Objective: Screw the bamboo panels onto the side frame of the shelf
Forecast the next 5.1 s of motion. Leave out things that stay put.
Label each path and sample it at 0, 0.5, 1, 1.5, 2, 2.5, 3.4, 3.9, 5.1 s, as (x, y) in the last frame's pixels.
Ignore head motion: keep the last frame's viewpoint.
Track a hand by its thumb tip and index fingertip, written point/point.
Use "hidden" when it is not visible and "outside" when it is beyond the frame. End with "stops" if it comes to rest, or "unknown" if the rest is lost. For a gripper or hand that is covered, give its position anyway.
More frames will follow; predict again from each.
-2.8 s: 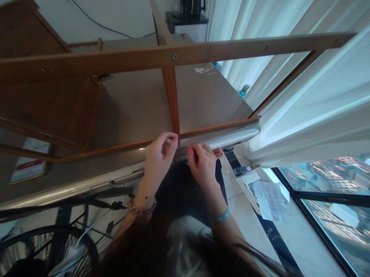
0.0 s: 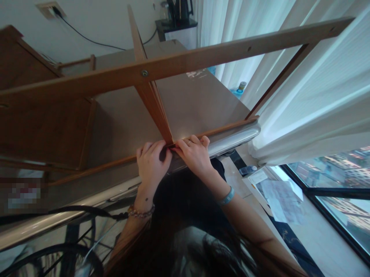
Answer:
left hand: (168, 150)/(169, 145) (168, 150)/(169, 145) (168, 151)/(169, 145) (169, 150)/(169, 143) (173, 161)/(170, 151) (175, 158)/(173, 149) (175, 159)/(173, 149) (174, 159)/(173, 150) (178, 157)/(174, 148)
right hand: (175, 148)/(179, 148) (174, 147)/(180, 147) (175, 146)/(182, 140) (180, 149)/(181, 146) stops

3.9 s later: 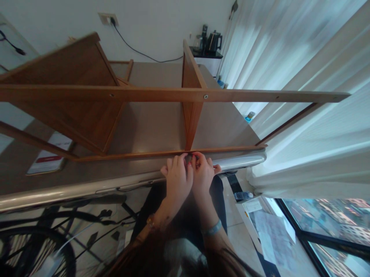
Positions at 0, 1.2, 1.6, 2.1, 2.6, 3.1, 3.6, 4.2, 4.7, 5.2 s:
left hand: (187, 165)/(188, 156) (191, 164)/(188, 155) (191, 164)/(189, 156) (193, 166)/(189, 156) (193, 167)/(190, 156) (191, 167)/(190, 159) (192, 169)/(190, 160) (193, 172)/(191, 161) (197, 173)/(196, 161) (193, 164)/(193, 155)

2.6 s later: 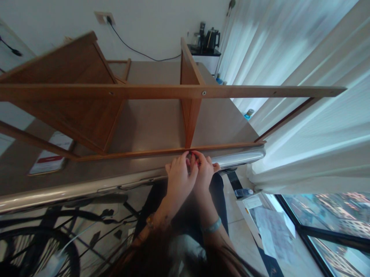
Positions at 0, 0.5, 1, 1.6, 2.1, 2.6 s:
left hand: (194, 164)/(190, 153) (192, 164)/(190, 156) (193, 166)/(190, 157) (194, 169)/(192, 158) (197, 169)/(196, 158) (193, 161)/(193, 153)

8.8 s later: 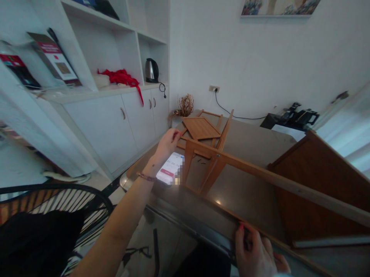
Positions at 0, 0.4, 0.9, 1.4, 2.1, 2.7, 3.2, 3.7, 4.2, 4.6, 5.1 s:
small metal hex key: hidden hidden outside outside outside (289, 256) hidden hidden hidden hidden outside
right hand: (242, 228)/(246, 229) (263, 248)/(257, 242) outside outside outside (301, 268)/(293, 267) (295, 260)/(301, 265) (296, 261)/(301, 271) (295, 259)/(299, 271) (296, 262)/(300, 273) outside

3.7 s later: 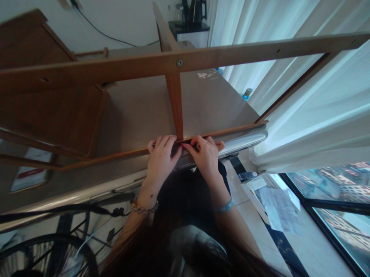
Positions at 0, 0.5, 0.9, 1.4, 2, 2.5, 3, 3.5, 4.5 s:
small metal hex key: hidden hidden hidden (192, 163) (192, 161) (188, 165) (189, 149) stops
left hand: (179, 147)/(178, 141) (179, 149)/(179, 141) (179, 149)/(179, 141) (185, 159)/(186, 163) (184, 158)/(186, 167) (185, 157)/(185, 164) (183, 157)/(183, 160) (197, 169)/(195, 176) (180, 147)/(178, 140)
right hand: (185, 143)/(192, 146) (183, 143)/(191, 147) (184, 144)/(192, 148) (199, 160)/(199, 156) (206, 159)/(200, 151) (196, 166)/(193, 163) (196, 148)/(195, 148) (193, 147)/(193, 148) (194, 144)/(194, 147)

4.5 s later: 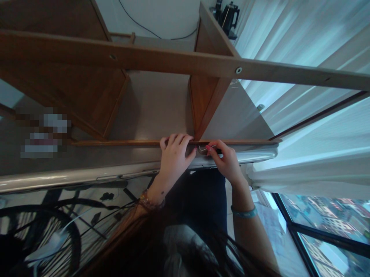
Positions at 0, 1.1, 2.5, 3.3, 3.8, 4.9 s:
bamboo shelf frame with panels: (209, 95) (209, 95) (210, 96) (215, 105) stops
small metal hex key: (202, 150) (202, 152) (201, 150) (201, 159) (197, 158) (185, 157)
small metal screw: (199, 145) hidden hidden hidden (197, 153) (195, 154)
left hand: (194, 148)/(194, 141) (194, 148)/(193, 141) (194, 148)/(194, 141) (192, 153)/(193, 147) (189, 165)/(189, 153) (181, 160)/(184, 165)
right hand: (209, 148)/(208, 151) (208, 149)/(207, 151) (207, 148)/(204, 149) (207, 161)/(206, 160) (199, 164)/(200, 167) (192, 156)/(192, 170)

